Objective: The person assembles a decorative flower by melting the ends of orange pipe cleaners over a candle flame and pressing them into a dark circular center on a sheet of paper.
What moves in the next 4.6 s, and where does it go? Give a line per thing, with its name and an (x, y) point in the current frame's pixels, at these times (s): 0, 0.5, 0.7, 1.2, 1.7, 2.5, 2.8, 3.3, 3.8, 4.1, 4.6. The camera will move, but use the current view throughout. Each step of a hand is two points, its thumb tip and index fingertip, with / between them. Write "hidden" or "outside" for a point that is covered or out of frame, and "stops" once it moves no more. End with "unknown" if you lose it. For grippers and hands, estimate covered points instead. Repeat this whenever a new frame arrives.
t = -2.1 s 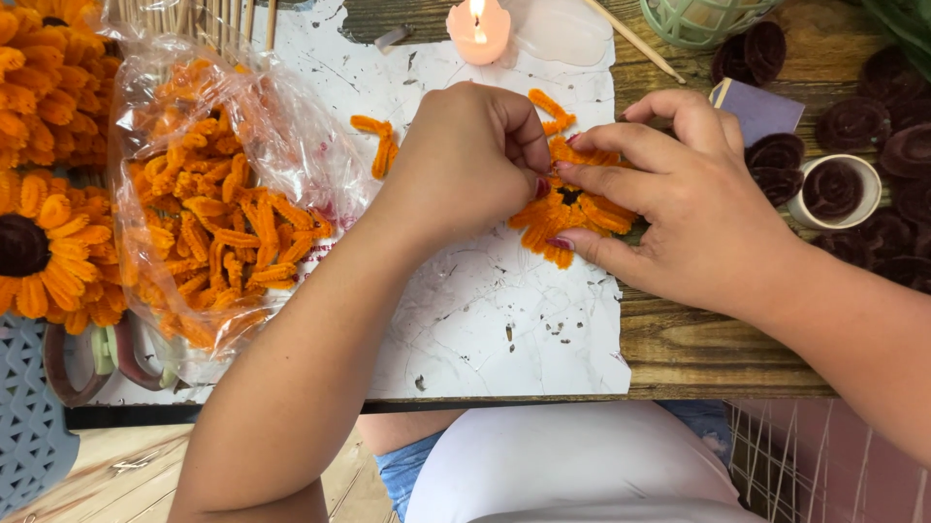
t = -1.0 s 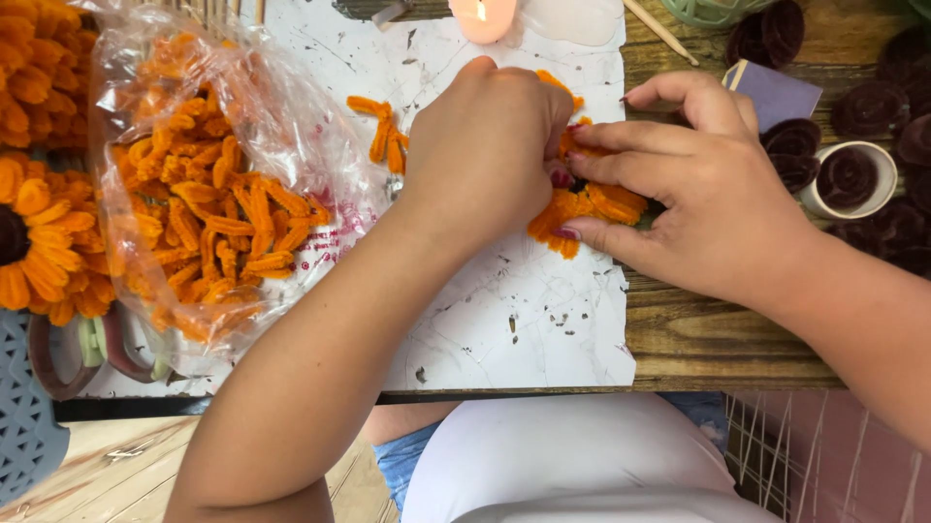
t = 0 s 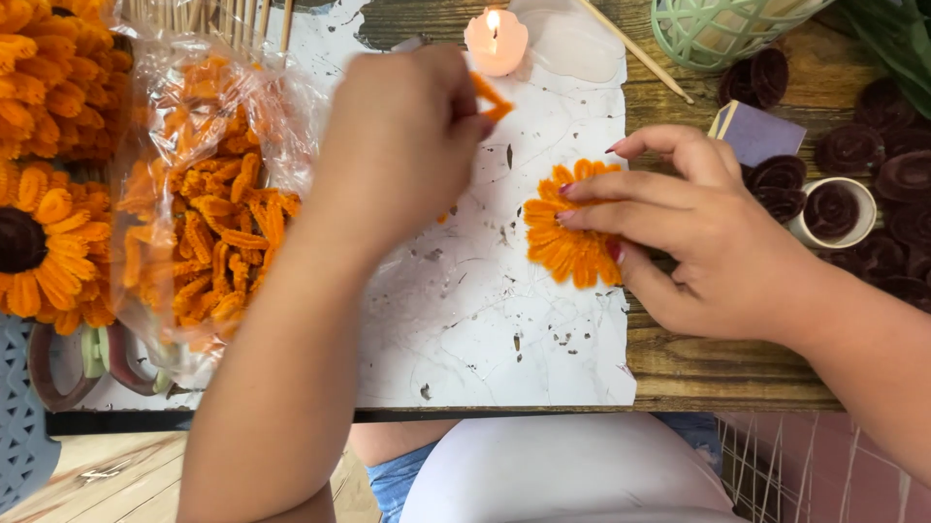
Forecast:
orange pipe-cleaner flower with small dark center: (579, 224) (563, 230) (556, 194) stops
short translucent glue stick: (407, 45) (404, 51) (411, 50) (435, 31) (464, 8) (473, 13) stops
bent orange pipe-cleaner petal: (492, 100) (436, 149) stops
left hand: (478, 120)/(459, 127) (346, 60)/(352, 43) (406, 50)/(360, 28) (374, 28)/(369, 32) (455, 11)/outside (460, 24)/outside (464, 25)/(471, 2) stops
right hand: (628, 239)/(569, 220) (562, 347)/(563, 232) (553, 365)/(548, 235) (539, 340)/(529, 224) (585, 278)/(535, 251) (560, 301)/(534, 251) stops

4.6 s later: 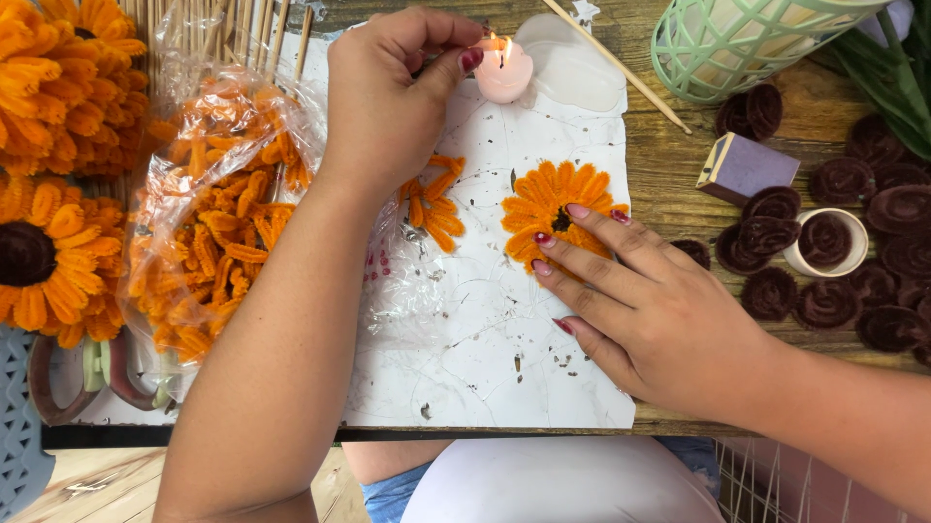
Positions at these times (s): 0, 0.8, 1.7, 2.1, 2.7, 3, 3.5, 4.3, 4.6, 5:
short translucent glue stick: (487, 44) (548, 196) hidden hidden hidden hidden hidden hidden hidden hidden
left hand: (472, 55)/(482, 37) (535, 178)/(544, 184) (557, 193)/(554, 186) (568, 206)/(583, 199) (528, 215)/(517, 224) (506, 238)/(524, 244) (503, 225)/(539, 215) (512, 214)/(511, 217) (519, 230)/(510, 234) (520, 235)/(510, 236)
right hand: (562, 322)/(539, 272) (561, 336)/(546, 252) (556, 347)/(533, 256) (555, 351)/(529, 259) stops

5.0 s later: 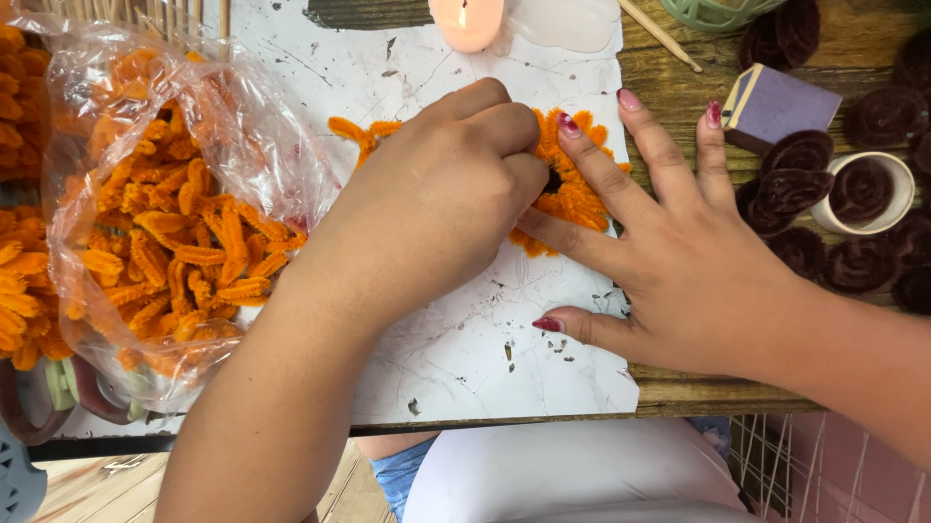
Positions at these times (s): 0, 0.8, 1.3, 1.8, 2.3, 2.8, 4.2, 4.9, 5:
bent orange pipe-cleaner petal: hidden (394, 134) (394, 134) (394, 134) (402, 124) (437, 118) (509, 174) hidden hidden
left hand: (506, 195)/(494, 198) (526, 145)/(542, 121) (499, 145)/(518, 111) (328, 55)/(345, 41) (407, 146)/(375, 126) (416, 123)/(427, 117) (488, 179)/(489, 181) (354, 172)/(370, 172) (381, 154)/(373, 154)

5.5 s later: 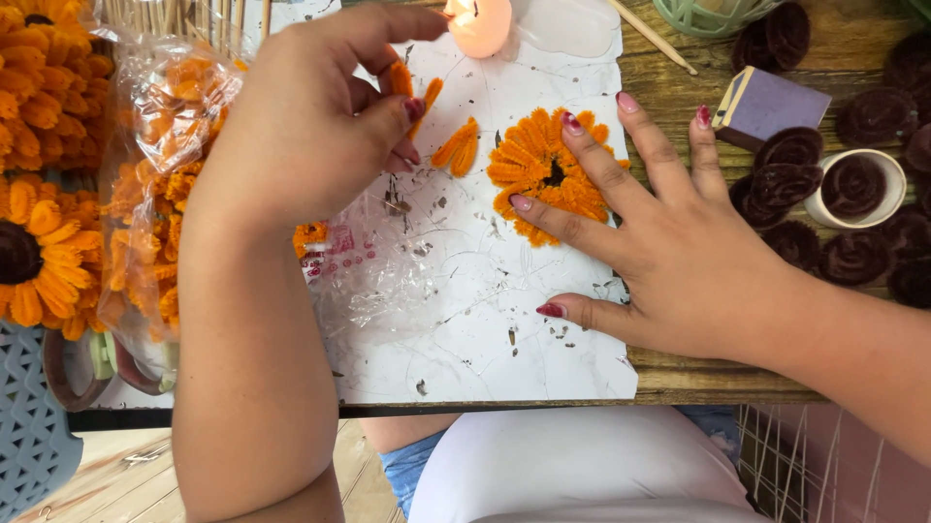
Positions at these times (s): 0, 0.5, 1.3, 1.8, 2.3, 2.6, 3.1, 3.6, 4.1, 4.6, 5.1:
folded orange pipe-cleaner petal: (458, 148) (458, 148) (458, 148) (458, 148) (458, 148) (458, 148) (471, 116) (514, 199) (524, 192) hidden hidden
folded orange pipe-cleaner petal: (415, 96) (439, 120) (552, 126) (553, 146) hidden hidden hidden hidden hidden hidden hidden
left hand: (392, 108)/(444, 28) (436, 138)/(490, 108) (520, 116)/(545, 114) (515, 134)/(557, 139) (511, 147)/(522, 144) (377, 92)/(426, 85) (463, 121)/(447, 127) (499, 181)/(529, 183) (490, 171)/(511, 170) (504, 155)/(514, 157) (525, 174)/(538, 145)
right hand: (555, 310)/(520, 206) (555, 309)/(520, 206) (551, 314)/(519, 206) (551, 315)/(519, 208) (551, 315)/(530, 216) (554, 314)/(519, 208) (554, 308)/(518, 203) (554, 301)/(525, 209) (555, 302)/(529, 215) (550, 297)/(546, 160) (543, 297)/(561, 170)

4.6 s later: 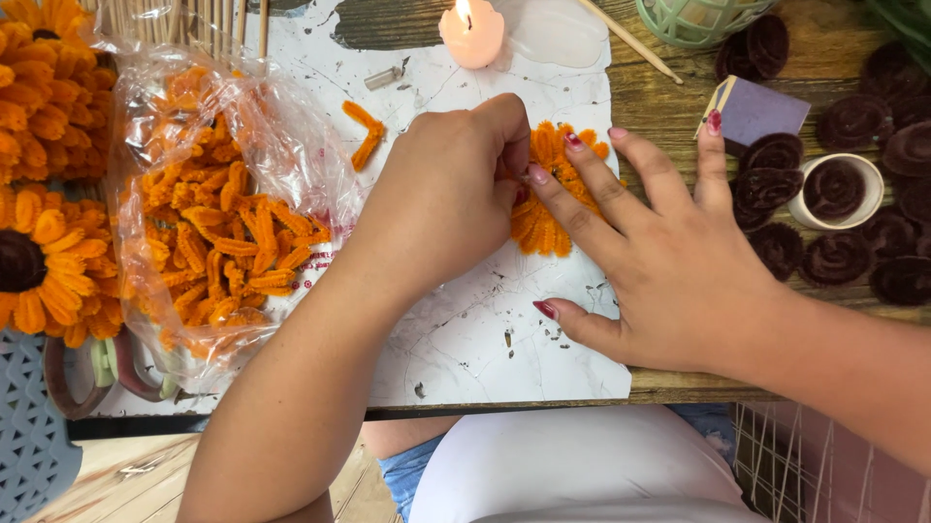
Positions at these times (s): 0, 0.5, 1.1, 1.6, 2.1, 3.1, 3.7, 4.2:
orange pipe-cleaner flower with small dark center: (556, 189) (556, 189) (537, 183) (555, 189) (565, 199) (544, 192) (534, 188) (527, 187)
short translucent glue stick: (383, 78) (383, 78) (383, 78) (383, 78) (383, 78) (383, 78) (383, 78) (437, 24)
V-shaped orange pipe-cleaner petal: (367, 132) (367, 132) (375, 123) (489, 192) (624, 147) (563, 146) (558, 144) hidden
left hand: (499, 169)/(508, 171) (520, 188)/(531, 159) (347, 140)/(335, 120) (511, 184)/(502, 173) (560, 175)/(562, 171) (528, 140)/(570, 148) (525, 142)/(542, 143) (392, 78)/(451, 49)
right hand: (546, 308)/(540, 174) (539, 308)/(554, 183) (528, 304)/(530, 182) (578, 227)/(577, 162) (624, 174)/(625, 186) (549, 233)/(563, 156) (548, 230)/(551, 166) (549, 229)/(551, 164)

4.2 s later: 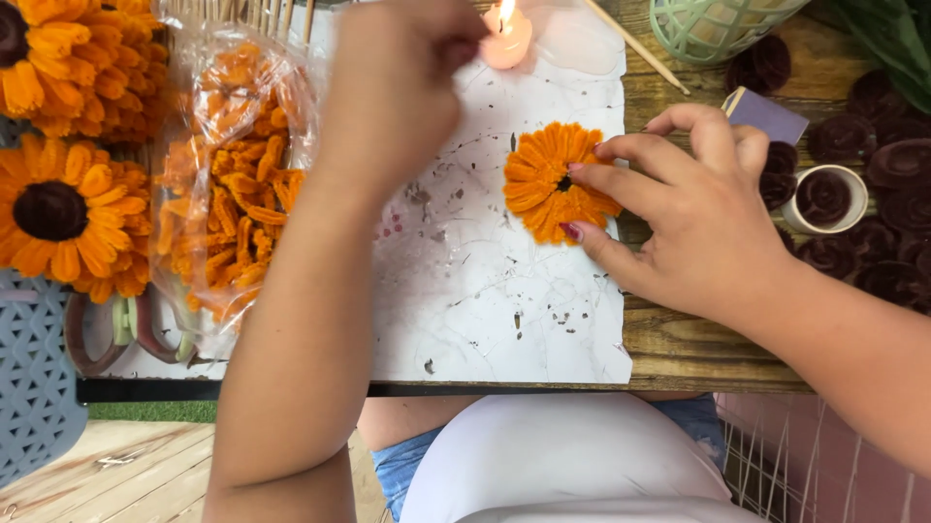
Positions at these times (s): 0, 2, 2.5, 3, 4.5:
right hand: (573, 229)/(580, 168) (564, 287)/(542, 216) (612, 431)/(536, 411) (379, 503)/(380, 501) (463, 490)/(449, 473)

